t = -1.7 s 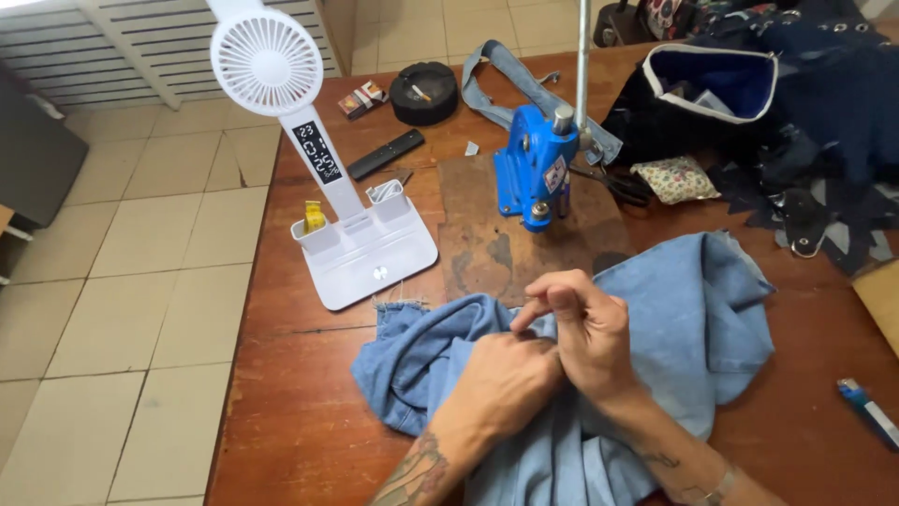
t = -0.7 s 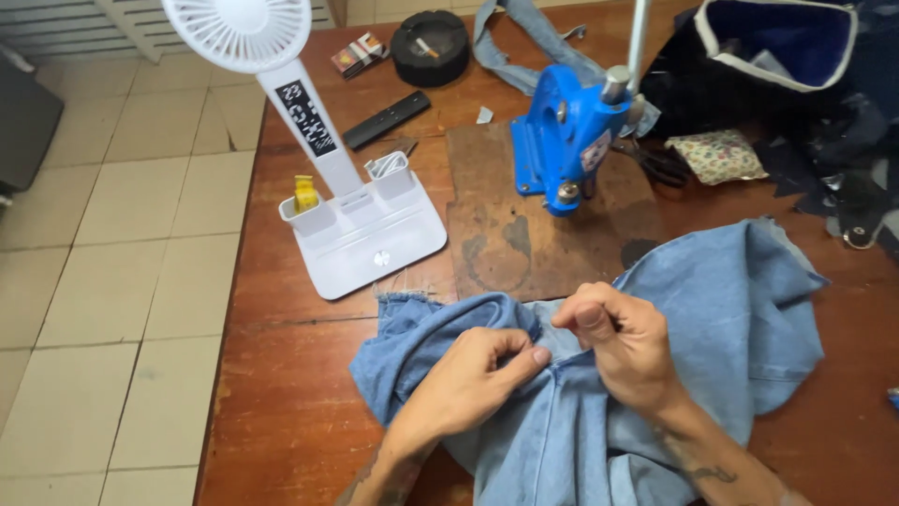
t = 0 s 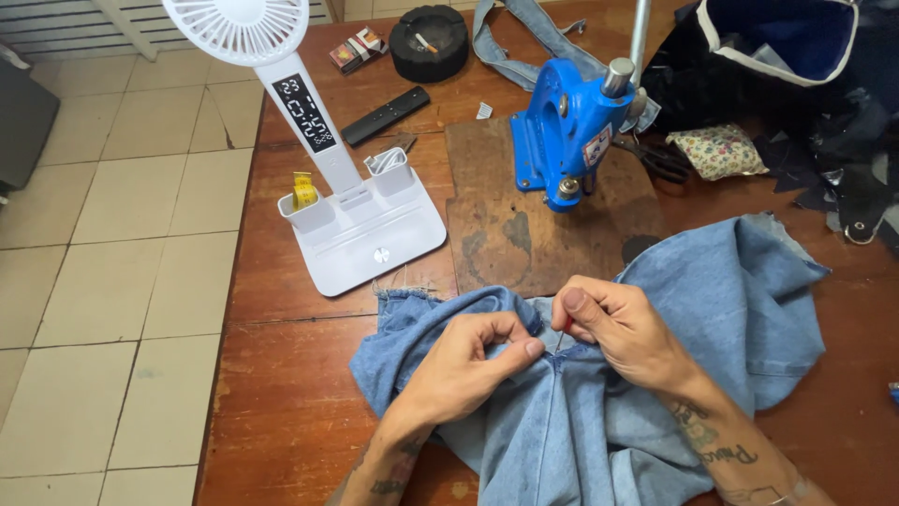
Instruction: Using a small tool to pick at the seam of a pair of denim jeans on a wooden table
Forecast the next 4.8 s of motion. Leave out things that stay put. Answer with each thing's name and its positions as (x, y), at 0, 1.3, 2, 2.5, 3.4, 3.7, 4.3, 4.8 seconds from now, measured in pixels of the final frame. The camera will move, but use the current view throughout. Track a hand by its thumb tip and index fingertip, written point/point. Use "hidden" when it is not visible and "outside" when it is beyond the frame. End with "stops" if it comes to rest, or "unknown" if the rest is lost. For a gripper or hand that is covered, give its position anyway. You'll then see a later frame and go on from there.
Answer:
left hand: (540, 343)/(518, 364) (517, 320)/(502, 344) (512, 311)/(496, 340) (519, 321)/(521, 335) (543, 361)/(531, 354) (548, 361)/(542, 350) (549, 364)/(536, 368) (544, 364)/(530, 363)
right hand: (568, 294)/(560, 330) (569, 278)/(555, 314) (537, 324)/(528, 360) (611, 285)/(573, 304) (771, 243)/(732, 242) (545, 318)/(529, 302) (592, 296)/(571, 330) (573, 303)/(560, 338)

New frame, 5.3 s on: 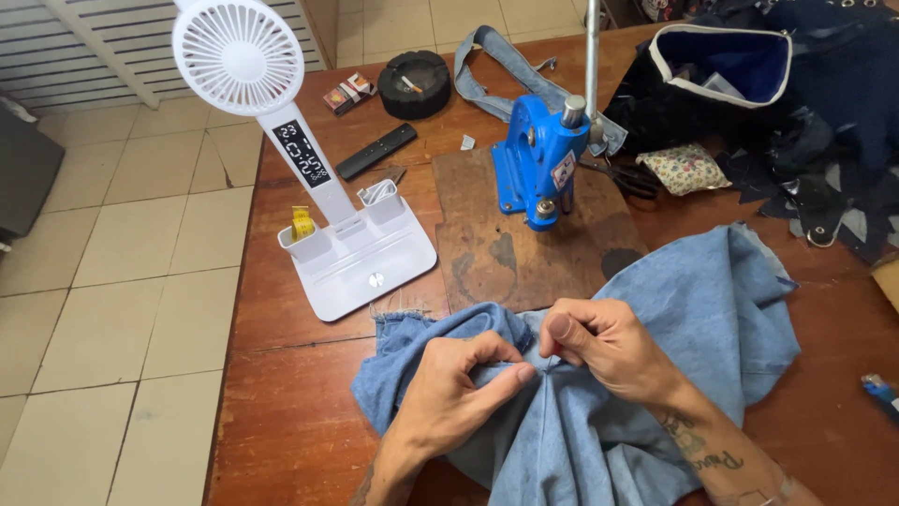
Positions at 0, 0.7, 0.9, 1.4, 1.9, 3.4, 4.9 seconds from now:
left hand: (528, 372)/(519, 374) (505, 359)/(497, 366) (503, 356)/(495, 365) (503, 355)/(495, 360) (502, 361)/(494, 371) (548, 362)/(534, 385) (526, 354)/(519, 371)
right hand: (553, 320)/(547, 356) (571, 310)/(550, 340) (567, 316)/(551, 346) (556, 332)/(542, 366) (601, 296)/(568, 317) (554, 318)/(541, 327) (543, 346)/(538, 379)

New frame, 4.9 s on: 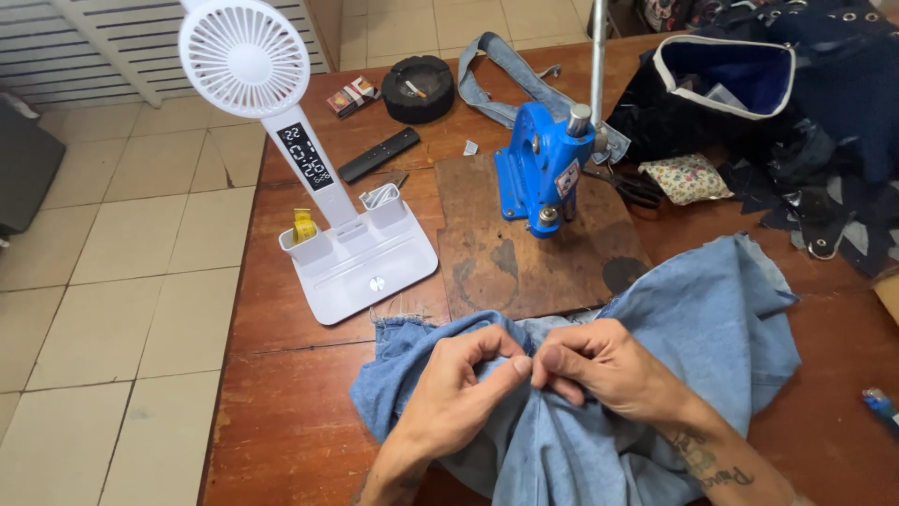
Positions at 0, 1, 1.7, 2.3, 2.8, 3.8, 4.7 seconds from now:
light blue denim jeans: (579, 402) (574, 403) (591, 405) (590, 394) (596, 391) (584, 400) (583, 399)
small red-handled seam ripper: hidden (546, 373) hidden hidden hidden (583, 343) (574, 349)
left hand: (527, 360)/(521, 377) (509, 347)/(506, 360) (588, 419)/(565, 392) (525, 383)/(511, 380) (523, 384)/(506, 383) (541, 381)/(532, 385) (527, 376)/(524, 374)
right hand: (545, 352)/(539, 385) (547, 344)/(533, 378) (654, 325)/(614, 336) (649, 271)/(638, 281) outside (585, 307)/(566, 326) (576, 317)/(565, 350)

